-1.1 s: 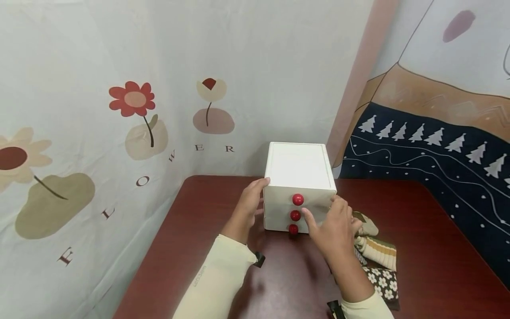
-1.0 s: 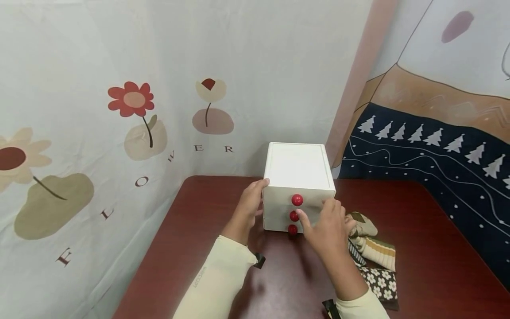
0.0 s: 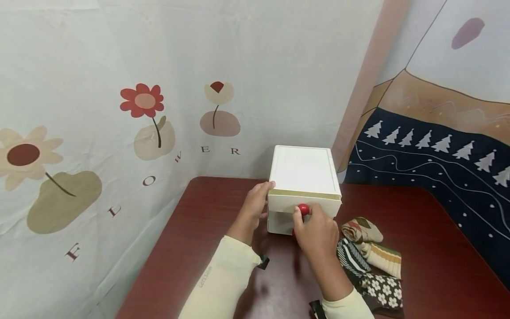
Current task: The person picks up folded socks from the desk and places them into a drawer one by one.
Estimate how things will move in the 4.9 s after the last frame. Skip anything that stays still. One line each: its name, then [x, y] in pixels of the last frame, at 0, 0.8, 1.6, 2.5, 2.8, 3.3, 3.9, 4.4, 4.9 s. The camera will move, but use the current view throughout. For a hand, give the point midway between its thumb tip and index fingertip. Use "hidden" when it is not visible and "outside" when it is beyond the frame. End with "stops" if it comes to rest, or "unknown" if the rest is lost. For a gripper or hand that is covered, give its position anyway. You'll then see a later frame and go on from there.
white drawer with red knob: [304, 203] [303, 219] [301, 227] stops
black and white striped socks: [353, 258] [353, 258] [353, 258] [353, 258] [353, 258] [335, 262] [332, 265] [330, 265] [327, 267]
right hand: [296, 213] [295, 239] [295, 251] [319, 267] [327, 261] [334, 260] [334, 252] [330, 251] [329, 250]

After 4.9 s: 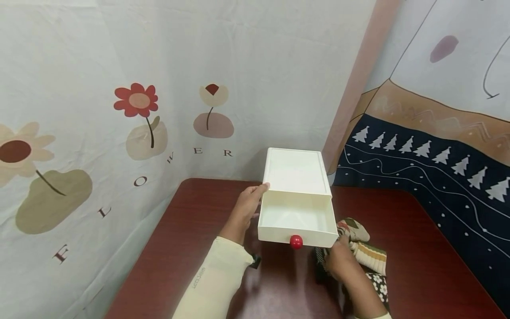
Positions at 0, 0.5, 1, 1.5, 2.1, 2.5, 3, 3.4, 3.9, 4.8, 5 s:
black and white striped socks: [324, 256] [340, 250] [361, 228] [369, 209] [312, 197] [286, 202] [275, 208] [272, 212] [272, 212] [277, 213] [279, 212]
right hand: [320, 249] [333, 238] [352, 224] [359, 208] [304, 195] [280, 199] [268, 207] [265, 210] [267, 210] [280, 213] [290, 209]

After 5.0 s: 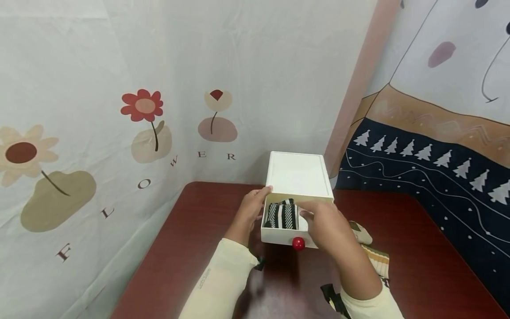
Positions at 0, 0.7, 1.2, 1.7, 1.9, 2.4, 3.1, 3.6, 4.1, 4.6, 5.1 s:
dark brown floral socks: [386, 284] [386, 284] [386, 284] [386, 284] [386, 284] [376, 300] [373, 305] [374, 311] [377, 307] [375, 295] [370, 272]
right hand: [292, 211] [339, 213] [357, 225] [365, 262] [366, 272] [365, 286] [365, 295] [358, 294] [358, 288] [360, 273] [371, 242]

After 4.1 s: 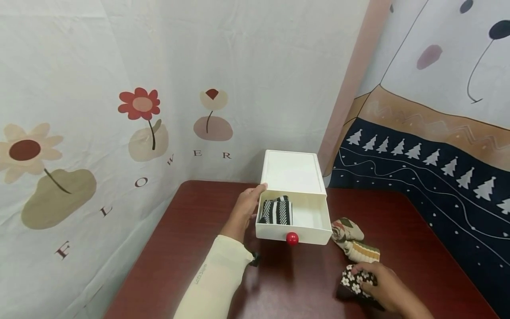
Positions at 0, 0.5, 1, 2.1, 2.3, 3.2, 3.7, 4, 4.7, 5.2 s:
dark brown floral socks: [357, 283] [359, 267] [362, 236] [335, 195] [322, 198] [300, 205] [296, 208] [297, 207] [300, 207] [295, 207]
right hand: [350, 281] [352, 267] [362, 237] [333, 194] [321, 196] [300, 206] [299, 208] [296, 210] [296, 212] [292, 218]

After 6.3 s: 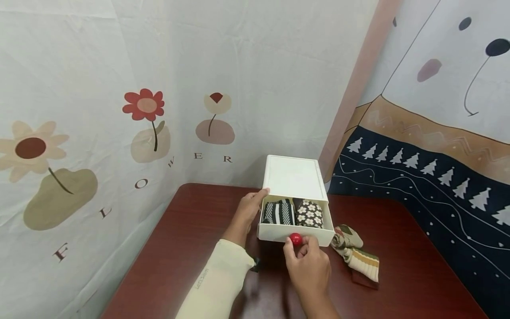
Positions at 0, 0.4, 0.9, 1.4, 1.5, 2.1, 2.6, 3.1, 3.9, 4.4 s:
white drawer with red knob: [296, 227] [295, 219] [294, 211] [293, 207] stops
white drawer with red knob: hidden hidden [283, 222] [283, 222] [283, 222] [283, 222] [283, 222] [290, 221] [290, 227] [291, 231]
right hand: [288, 244] [287, 233] [285, 222] [285, 216] [285, 216] [285, 213] [285, 219] [282, 227] [282, 241] [282, 249]

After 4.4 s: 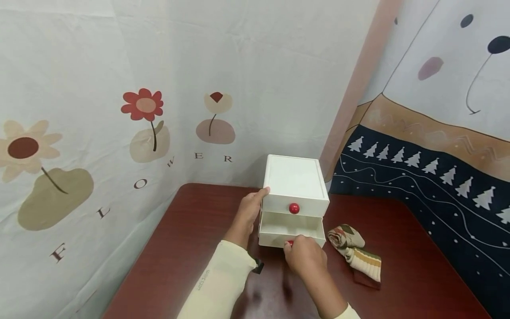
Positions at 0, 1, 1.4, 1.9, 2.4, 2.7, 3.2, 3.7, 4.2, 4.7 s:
cream socks with mustard and green stripes: [365, 262] [365, 262] [365, 262] [365, 262] [360, 261] [359, 261] [356, 263] [356, 266] [358, 264] [355, 242]
right hand: [284, 250] [285, 264] [309, 270] [338, 253] [350, 252] [353, 254] [346, 261] [346, 263] [348, 259] [341, 237]

